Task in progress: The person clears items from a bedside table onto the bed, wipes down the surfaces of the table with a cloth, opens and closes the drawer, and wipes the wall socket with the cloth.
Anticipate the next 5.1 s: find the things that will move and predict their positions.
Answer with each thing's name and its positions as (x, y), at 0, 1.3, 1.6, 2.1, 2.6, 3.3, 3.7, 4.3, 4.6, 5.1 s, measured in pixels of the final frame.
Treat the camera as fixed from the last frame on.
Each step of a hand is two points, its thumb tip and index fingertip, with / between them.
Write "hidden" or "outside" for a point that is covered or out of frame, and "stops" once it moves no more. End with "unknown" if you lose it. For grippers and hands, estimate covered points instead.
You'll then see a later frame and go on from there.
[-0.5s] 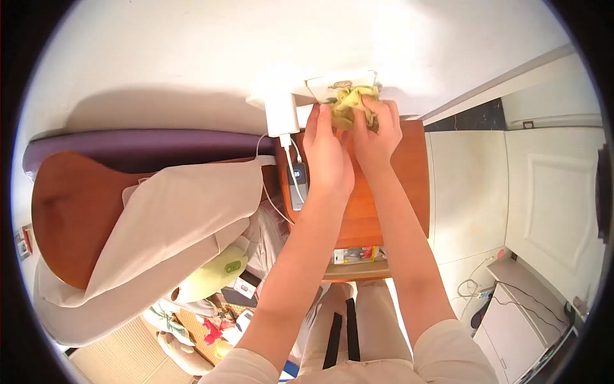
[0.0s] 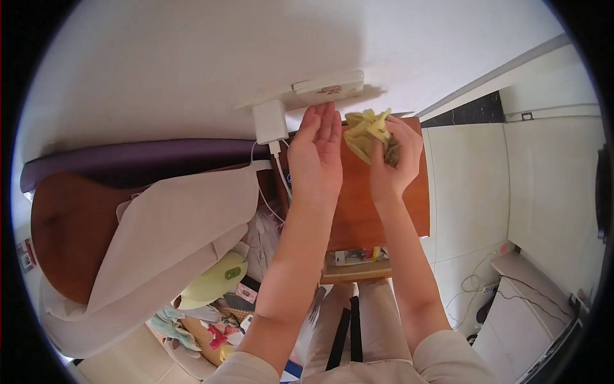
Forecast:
yellow cleaning cloth: (369, 135) (306, 110) (325, 116) (313, 122) (329, 122) (308, 115) (308, 114) (317, 113) (319, 112) (313, 103)
left hand: (313, 116)/(316, 103) (296, 94)/(290, 90) (293, 93)/(289, 92) (295, 94)/(290, 93) (291, 94)/(290, 92) (288, 95)/(290, 90) (293, 94)/(293, 90) stops
right hand: (376, 134)/(384, 119) (319, 111)/(313, 100) (338, 111)/(344, 100) (336, 107)/(340, 112) (339, 115)/(342, 106) (320, 110)/(319, 103) (316, 110)/(320, 101) (323, 114)/(323, 103) (324, 115)/(326, 103) (319, 110)/(319, 99)

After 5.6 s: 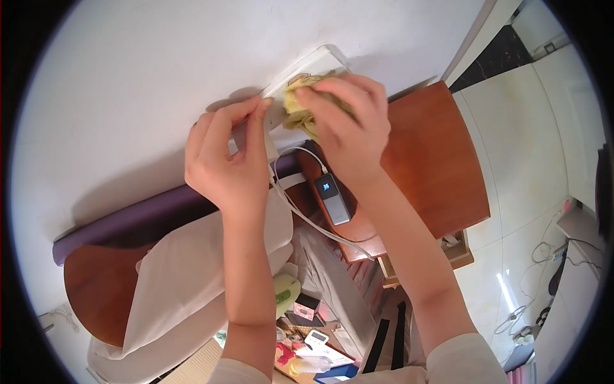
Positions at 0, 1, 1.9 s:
yellow cleaning cloth: (305, 104) (324, 87) (362, 80)
left hand: (260, 103)/(253, 107) (251, 122)/(229, 120) (260, 118)/(232, 116)
right hand: (322, 99)/(307, 87) (332, 85)/(306, 64) (368, 57)/(354, 40)

